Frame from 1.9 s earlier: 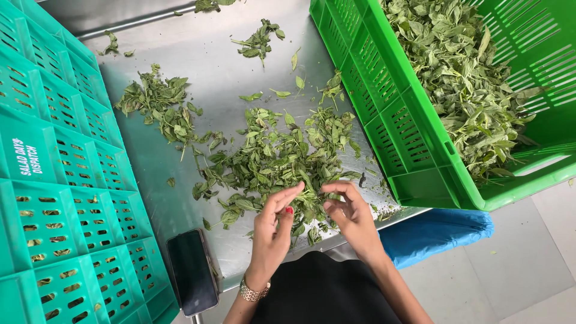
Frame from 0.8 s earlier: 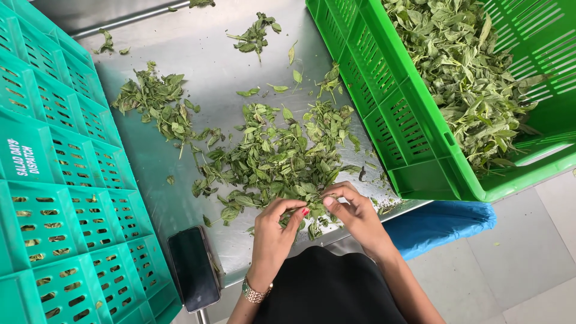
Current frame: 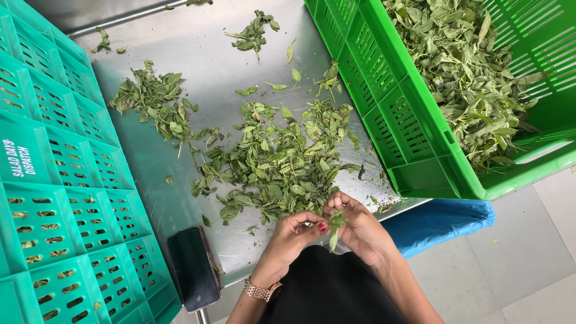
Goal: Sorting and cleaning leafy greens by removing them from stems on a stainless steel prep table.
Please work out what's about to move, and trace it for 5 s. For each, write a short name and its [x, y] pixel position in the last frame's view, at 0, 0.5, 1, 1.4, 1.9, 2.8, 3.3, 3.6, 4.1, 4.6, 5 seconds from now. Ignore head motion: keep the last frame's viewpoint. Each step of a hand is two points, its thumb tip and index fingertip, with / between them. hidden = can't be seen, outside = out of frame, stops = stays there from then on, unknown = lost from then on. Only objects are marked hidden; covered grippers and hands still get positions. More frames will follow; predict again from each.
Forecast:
small basil sprig: [336, 225] [314, 229] [349, 203] [572, 155] hidden hidden hidden hidden hidden hidden hidden
single basil leaf: hidden hidden hidden hidden hidden [302, 204] [321, 212] [331, 204] hidden hidden hidden
long-stemmed basil sprig: hidden hidden hidden hidden hidden hidden [278, 154] [288, 159] [288, 180] [304, 202] [310, 212]
left hand: [324, 227]/[328, 225] [304, 217]/[305, 224] [316, 225]/[324, 224] [292, 213]/[298, 210] [290, 199]/[297, 191] [293, 201]/[294, 193] [283, 157]/[277, 144] [285, 149]/[287, 150] [270, 165]/[268, 177] [283, 191]/[287, 202] [314, 197]/[317, 186]
right hand: [333, 214]/[336, 204] [406, 234]/[403, 208] [348, 215]/[346, 214] [539, 165]/[546, 161] [423, 187]/[422, 187] [312, 210]/[304, 196] [312, 203]/[307, 198] [323, 187]/[314, 195] [333, 178]/[330, 177] [317, 195]/[312, 199] [314, 206]/[311, 205]

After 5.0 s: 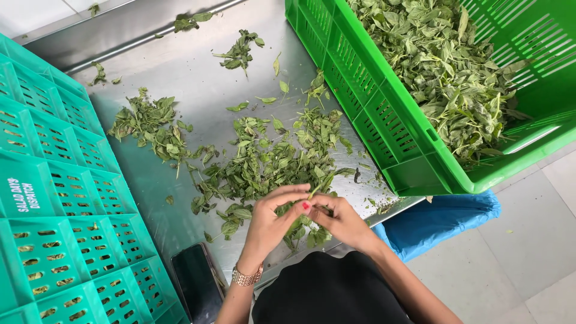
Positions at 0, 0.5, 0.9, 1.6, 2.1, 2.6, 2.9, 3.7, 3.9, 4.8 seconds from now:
long-stemmed basil sprig: [304, 221] [294, 214] [293, 214] [293, 217] [264, 201] [324, 257] [325, 252] [329, 265] [353, 285] hidden
left hand: [305, 206]/[309, 194] [277, 198]/[284, 196] [270, 199]/[274, 197] [275, 200]/[278, 196] [237, 193]/[242, 192] [315, 221]/[321, 213] [311, 218]/[315, 216] [302, 221]/[302, 217] [249, 217]/[244, 205] [282, 234]/[290, 229]
right hand: [308, 214]/[305, 213] [312, 211]/[309, 222] [313, 209]/[309, 199] [309, 212]/[310, 208] [355, 246]/[353, 241] [324, 234]/[315, 244] [324, 232]/[308, 229] [323, 235]/[330, 248] [330, 251]/[346, 265] [310, 232]/[314, 219]

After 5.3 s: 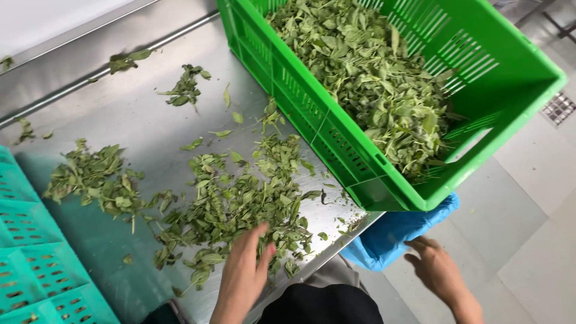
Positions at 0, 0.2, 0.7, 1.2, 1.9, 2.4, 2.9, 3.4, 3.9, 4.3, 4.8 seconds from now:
broad-leaved basil sprig: hidden [253, 186] [269, 199] [276, 240] [278, 247] [243, 232] [297, 265] [414, 137] hidden hidden hidden
thin basil sprig: hidden hidden hidden hidden hidden hidden hidden hidden [212, 226] [272, 219] [293, 244]
left hand: [274, 252]/[268, 229] [271, 197]/[264, 189] [254, 197]/[259, 191] [253, 234]/[262, 221] [259, 245]/[261, 228] [227, 241]/[228, 230] [297, 261]/[293, 230] [271, 257]/[268, 234] [221, 227]/[218, 225] [253, 245]/[253, 235] [273, 270]/[272, 252]
right hand: [409, 257]/[402, 244] [400, 248]/[396, 233] [365, 238]/[361, 231] [301, 267]/[302, 252] [302, 263]/[303, 255] [348, 277]/[338, 266] [307, 256]/[306, 248] [449, 152]/[458, 148] [426, 159]/[433, 160] [331, 209]/[335, 203] [315, 223]/[302, 219]

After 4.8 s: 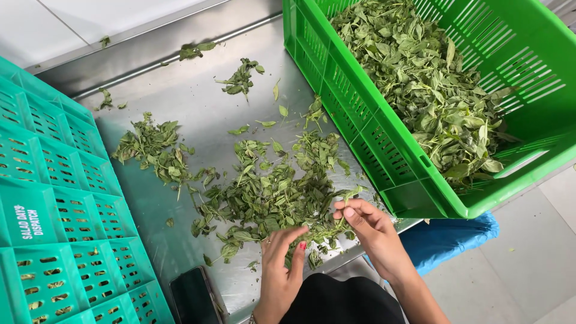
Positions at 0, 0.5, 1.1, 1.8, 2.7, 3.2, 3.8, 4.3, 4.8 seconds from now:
thin basil sprig: [324, 227] [326, 233] [323, 235] [319, 236] [320, 240] [330, 254] [309, 243] [330, 272] [425, 234]
left hand: [301, 245]/[303, 229] [321, 245]/[319, 238] [318, 246]/[316, 243] [311, 245]/[307, 246] [308, 246]/[311, 254] [314, 251]/[316, 261] [301, 244]/[303, 258] [330, 260]/[337, 274] [292, 226]/[284, 222]
right hand: [348, 212]/[336, 207] [344, 213]/[337, 218] [353, 225]/[353, 217] [343, 234]/[329, 232] [344, 253]/[336, 246] [336, 256]/[332, 256] [455, 175]/[458, 158] [350, 265]/[339, 260] [447, 252]/[453, 238]

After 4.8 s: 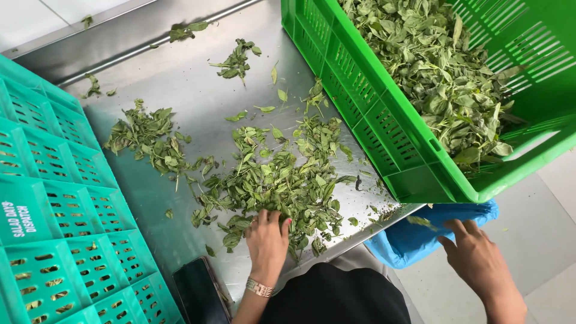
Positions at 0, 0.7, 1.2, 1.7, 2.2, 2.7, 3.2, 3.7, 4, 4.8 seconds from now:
leafy basil sprig: [273, 212] [290, 227] [297, 228] [301, 223] [303, 225] [389, 168] hidden hidden hidden hidden
left hand: [286, 220]/[278, 216] [274, 227]/[275, 229] [288, 235]/[289, 221] [285, 230]/[288, 218] [293, 229]/[291, 221] [296, 235]/[285, 220] [221, 266]/[196, 246] [218, 272]/[183, 258] [216, 271]/[185, 255] [271, 262]/[260, 241]
right hand: [441, 239]/[447, 224] [308, 221]/[305, 217] [304, 221]/[301, 222] [318, 226]/[309, 212] [313, 217]/[307, 212] [393, 178]/[392, 176] [433, 143]/[473, 125] [342, 178]/[345, 159] [315, 188]/[313, 173] [287, 187]/[281, 180]

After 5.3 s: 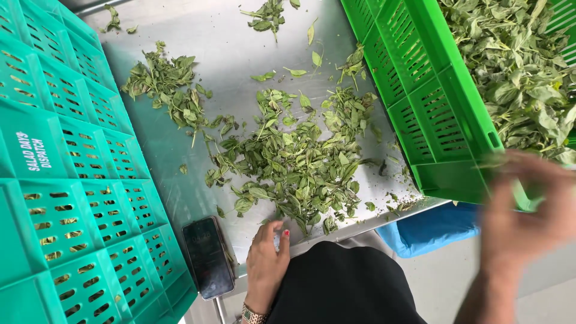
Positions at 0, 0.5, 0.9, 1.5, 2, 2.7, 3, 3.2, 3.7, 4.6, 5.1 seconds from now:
basil sprig with pale leaves: hidden hidden [245, 170] [271, 175] [320, 214] [327, 230] [329, 222] [333, 218] [324, 224] [349, 244] [329, 238]
left hand: [284, 233]/[278, 223] [233, 191]/[230, 185] [234, 175]/[228, 180] [265, 196]/[260, 185] [308, 220]/[308, 211] [312, 231]/[316, 222] [314, 231]/[317, 225] [317, 233]/[319, 227] [311, 234]/[313, 227] [327, 252]/[332, 251] [321, 243]/[321, 243]
right hand: [513, 177]/[506, 171] [560, 166]/outside [560, 172]/outside [557, 187]/[572, 177] [326, 219]/[326, 192] [331, 224]/[329, 213] [336, 219]/[332, 211] [355, 213]/[357, 189] [338, 224]/[336, 217] [387, 186]/[390, 181] [342, 242]/[339, 235]

